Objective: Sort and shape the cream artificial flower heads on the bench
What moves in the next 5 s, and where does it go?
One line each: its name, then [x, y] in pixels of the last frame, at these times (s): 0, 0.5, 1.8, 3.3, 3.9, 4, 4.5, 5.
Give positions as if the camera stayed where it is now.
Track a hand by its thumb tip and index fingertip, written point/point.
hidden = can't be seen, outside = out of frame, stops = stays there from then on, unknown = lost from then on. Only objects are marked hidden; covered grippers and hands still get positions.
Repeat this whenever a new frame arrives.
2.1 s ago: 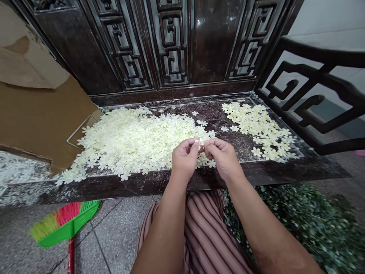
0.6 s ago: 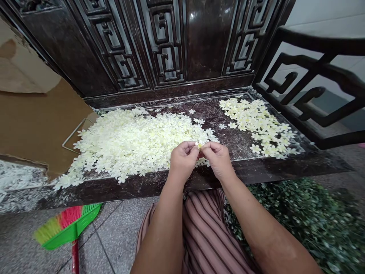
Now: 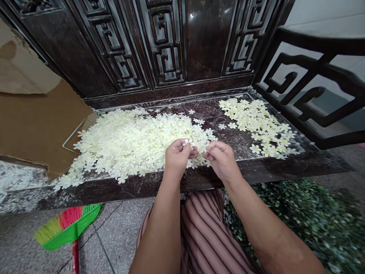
cream artificial flower head: [189, 143] [196, 143] [204, 143] [206, 143] [206, 144] [206, 144] [206, 144] [209, 147]
left hand: [194, 144]/[192, 143] [194, 145]/[196, 141] [199, 148]/[205, 138] [203, 149]/[207, 140] [203, 149]/[209, 140] [203, 149]/[209, 140] [203, 149]/[209, 140] [204, 151]/[212, 142]
right hand: [204, 147]/[208, 155] [199, 142]/[203, 154] [207, 142]/[208, 147] [208, 143]/[209, 147] [208, 142]/[210, 147] [208, 143]/[211, 147] [208, 145]/[212, 147] [209, 148]/[216, 150]

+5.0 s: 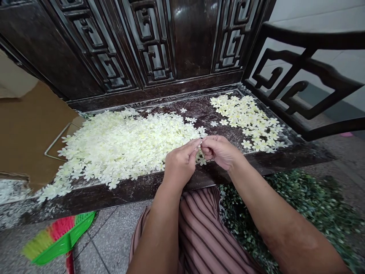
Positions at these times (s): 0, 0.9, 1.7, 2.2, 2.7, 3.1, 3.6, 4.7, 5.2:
cream artificial flower head: [200, 145] [194, 145] [192, 144] [195, 145] [197, 146] [193, 145] [194, 146] [187, 144] [198, 144]
left hand: [195, 150]/[203, 140] [192, 150]/[195, 144] [192, 147]/[197, 142] [193, 152]/[196, 141] [196, 154]/[201, 144] [193, 147]/[197, 149] [193, 146]/[194, 148] [190, 144]/[189, 144] [199, 147]/[198, 146]
right hand: [200, 147]/[207, 148] [195, 149]/[198, 154] [192, 145]/[194, 152] [195, 148]/[197, 154] [198, 148]/[202, 155] [196, 149]/[200, 156] [197, 150]/[200, 157] [190, 148]/[194, 156] [199, 144]/[201, 152]

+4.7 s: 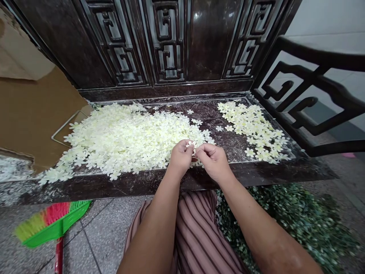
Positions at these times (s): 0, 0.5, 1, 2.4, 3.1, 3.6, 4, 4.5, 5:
cream artificial flower head: [192, 145] [204, 147] [204, 147] [200, 151] [196, 151] [192, 147] [190, 150] stops
left hand: [195, 145]/[194, 145] [204, 149]/[203, 148] [206, 148]/[204, 148] [200, 149]/[199, 153] [201, 152]/[200, 155] [202, 149]/[195, 143] [202, 150]/[201, 148] stops
right hand: [196, 149]/[199, 158] [205, 147]/[206, 155] [205, 146]/[207, 155] [202, 151]/[202, 155] stops

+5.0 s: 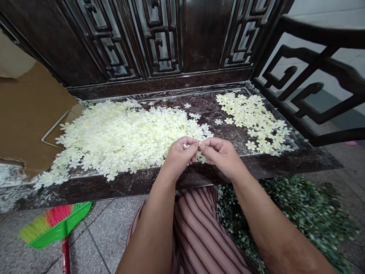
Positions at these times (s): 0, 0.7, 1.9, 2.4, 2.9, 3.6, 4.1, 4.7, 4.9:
cream artificial flower head: [186, 146] [187, 146] [186, 150] [186, 150] [189, 149] [186, 147] [176, 140] [189, 145] [188, 145]
left hand: [199, 145]/[199, 145] [198, 146]/[198, 145] [203, 148]/[204, 147] [204, 150]/[204, 148] [197, 146]/[199, 147] [196, 144]/[195, 148] [187, 137]/[184, 139] [207, 142]/[202, 146] [206, 142]/[199, 148]
right hand: [199, 147]/[202, 153] [199, 147]/[203, 153] [202, 149]/[205, 153] [203, 150]/[205, 154] [203, 148]/[204, 152] [211, 146]/[215, 150] [214, 146]/[215, 151] [206, 146]/[207, 150] [204, 145]/[205, 149]

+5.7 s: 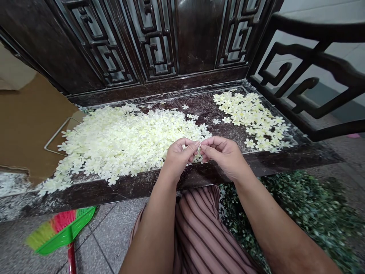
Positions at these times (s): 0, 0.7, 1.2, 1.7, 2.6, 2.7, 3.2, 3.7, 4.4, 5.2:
cream artificial flower head: [185, 146] [185, 146] [187, 147] [176, 142] [186, 140] [189, 140] [197, 141] [197, 143] stops
left hand: [202, 142]/[195, 149] [203, 143]/[196, 149] [201, 143]/[199, 145] [187, 139]/[186, 143] [187, 142]/[191, 135] [192, 144]/[194, 136] [197, 144]/[197, 137] [197, 145]/[198, 139] [198, 145]/[198, 141] [200, 144]/[202, 146]
right hand: [198, 148]/[201, 149] [198, 147]/[201, 149] [201, 144]/[202, 145] [198, 142]/[198, 143] [186, 144]/[188, 142] [189, 144]/[191, 142] [197, 142]/[200, 145] [198, 142]/[199, 147] [200, 145]/[200, 146] [201, 146]/[203, 148]

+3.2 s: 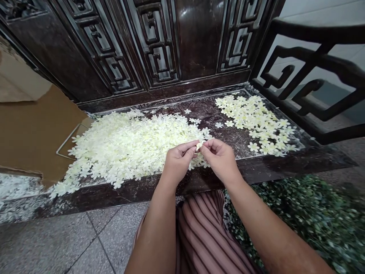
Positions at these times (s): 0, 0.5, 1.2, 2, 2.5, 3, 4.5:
cream artificial flower head: [199, 145] [199, 147] [201, 148] [201, 148] [210, 148] [249, 124] hidden
left hand: [199, 148]/[199, 141] [199, 149]/[200, 143] [201, 149]/[200, 145] [202, 148]/[204, 150] [213, 146]/[212, 151] [221, 160]/[222, 152] [221, 163]/[225, 162]
right hand: [199, 147]/[202, 149] [200, 146]/[201, 152] [202, 150]/[202, 151] [203, 150]/[206, 153] [206, 150]/[202, 146] [242, 126]/[241, 125] [281, 108]/[280, 114]

